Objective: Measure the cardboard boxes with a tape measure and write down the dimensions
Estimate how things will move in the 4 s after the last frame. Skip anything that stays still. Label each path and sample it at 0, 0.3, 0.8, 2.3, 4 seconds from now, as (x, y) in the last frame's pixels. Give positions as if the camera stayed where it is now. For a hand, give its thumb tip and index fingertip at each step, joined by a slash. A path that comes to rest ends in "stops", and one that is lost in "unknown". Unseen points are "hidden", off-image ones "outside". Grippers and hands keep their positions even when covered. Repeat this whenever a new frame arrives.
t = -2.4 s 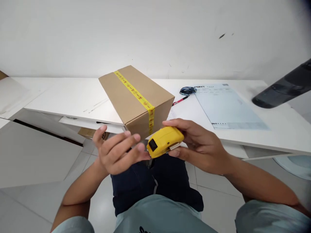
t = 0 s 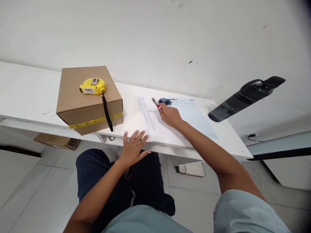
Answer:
red and black pen: (157, 104) (172, 122) (172, 121) (173, 121) (155, 123)
left hand: (150, 151)/(149, 136) (147, 143)/(149, 136) (145, 141)/(149, 134) (145, 141)/(149, 136) (145, 148)/(147, 140)
right hand: (159, 109)/(158, 109) (163, 116)/(162, 120) (155, 121)/(162, 130) (158, 121)/(162, 129) (154, 111)/(152, 107)

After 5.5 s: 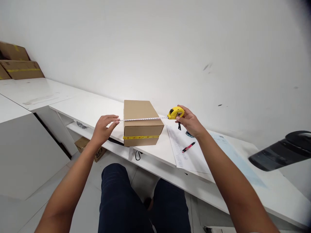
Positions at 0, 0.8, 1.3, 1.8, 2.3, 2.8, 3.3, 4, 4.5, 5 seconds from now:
yellow tape measure: (176, 113) (174, 116) (158, 148) (136, 154) (134, 144) (149, 126) (135, 126) (168, 149) (162, 158) (171, 160)
left hand: (118, 121)/(119, 120) (129, 121)/(128, 121) (143, 93)/(141, 88) (138, 101)/(136, 98) (137, 99)/(139, 98) unknown
right hand: (176, 117)/(177, 106) (176, 123)/(176, 110) (163, 154)/(175, 144) (160, 157)/(177, 143) (163, 146)/(181, 133) (154, 133)/(164, 121) (153, 132)/(158, 120) (172, 152)/(184, 146) (165, 161)/(178, 156) (168, 158)/(179, 153)

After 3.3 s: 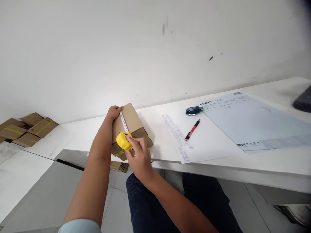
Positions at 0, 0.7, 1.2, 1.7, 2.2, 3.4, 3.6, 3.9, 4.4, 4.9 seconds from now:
cardboard box with yellow tape: (131, 127) (131, 127) (131, 127) (125, 131) (119, 131) (121, 129) stops
yellow tape measure: (124, 140) (154, 159) (154, 171) (168, 167) (159, 170) (119, 148) (131, 121) (134, 113) (129, 116) (133, 146)
left hand: (122, 109)/(119, 112) (140, 127)/(131, 133) (151, 143)/(145, 148) (132, 138)/(134, 122) (107, 139)/(103, 125) (115, 162)/(120, 156) (92, 147)/(93, 140) (89, 140)/(87, 131) (103, 143)/(97, 130) (108, 173)/(106, 170)
right hand: (131, 147)/(125, 135) (156, 162)/(159, 156) (156, 173)/(160, 168) (160, 167)/(168, 158) (151, 172)/(158, 162) (109, 159)/(116, 139) (128, 131)/(132, 111) (134, 117)/(137, 103) (128, 119)/(131, 105) (134, 155)/(134, 137)

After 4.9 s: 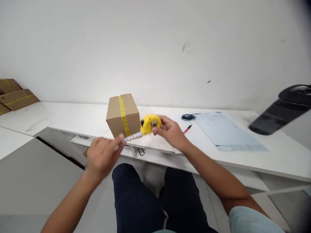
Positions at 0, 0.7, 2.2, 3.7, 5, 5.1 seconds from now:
yellow tape measure: (151, 124) (176, 194) (181, 164) stops
red and black pen: (187, 129) (187, 129) (203, 134) (203, 132) (204, 131) (207, 131)
left hand: (122, 144)/(124, 139) (188, 210)/(176, 181) (185, 168)/(179, 152) stops
right hand: (151, 131)/(150, 119) (184, 194)/(171, 201) (185, 136)/(193, 144) (186, 135)/(199, 141) (188, 131)/(194, 140) (189, 129)/(191, 135)

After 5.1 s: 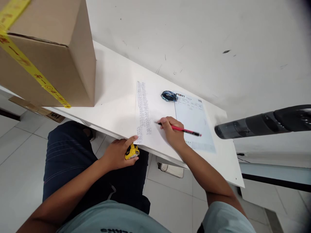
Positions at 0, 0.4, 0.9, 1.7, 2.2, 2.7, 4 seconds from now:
yellow tape measure: (132, 151) (123, 162) (90, 179) (87, 15) (70, 22) (53, 13) (73, 146)
red and black pen: (179, 129) (160, 118) (148, 117) stops
left hand: (135, 157)/(136, 137) (131, 168)/(131, 150) (105, 173)/(75, 188) unknown
right hand: (159, 118)/(158, 125) (167, 116)/(163, 107) (95, 178)/(96, 135) (64, 10)/outside (47, 22)/(72, 0) (40, 33)/outside unknown

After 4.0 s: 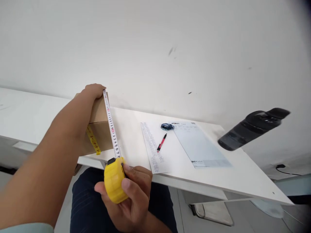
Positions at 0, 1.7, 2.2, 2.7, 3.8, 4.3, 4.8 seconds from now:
cardboard box with yellow tape: (96, 126) (96, 126) (96, 126) (96, 126) (74, 129) (60, 135) (63, 141)
yellow tape measure: (116, 179) (112, 128) (111, 128) (126, 128) (112, 116) (91, 112) (83, 112)
right hand: (105, 183)/(123, 182) (101, 128)/(115, 115) (99, 130)/(115, 117) (119, 129)/(129, 121) (110, 118)/(116, 110) (86, 113)/(93, 103) (76, 115)/(77, 104)

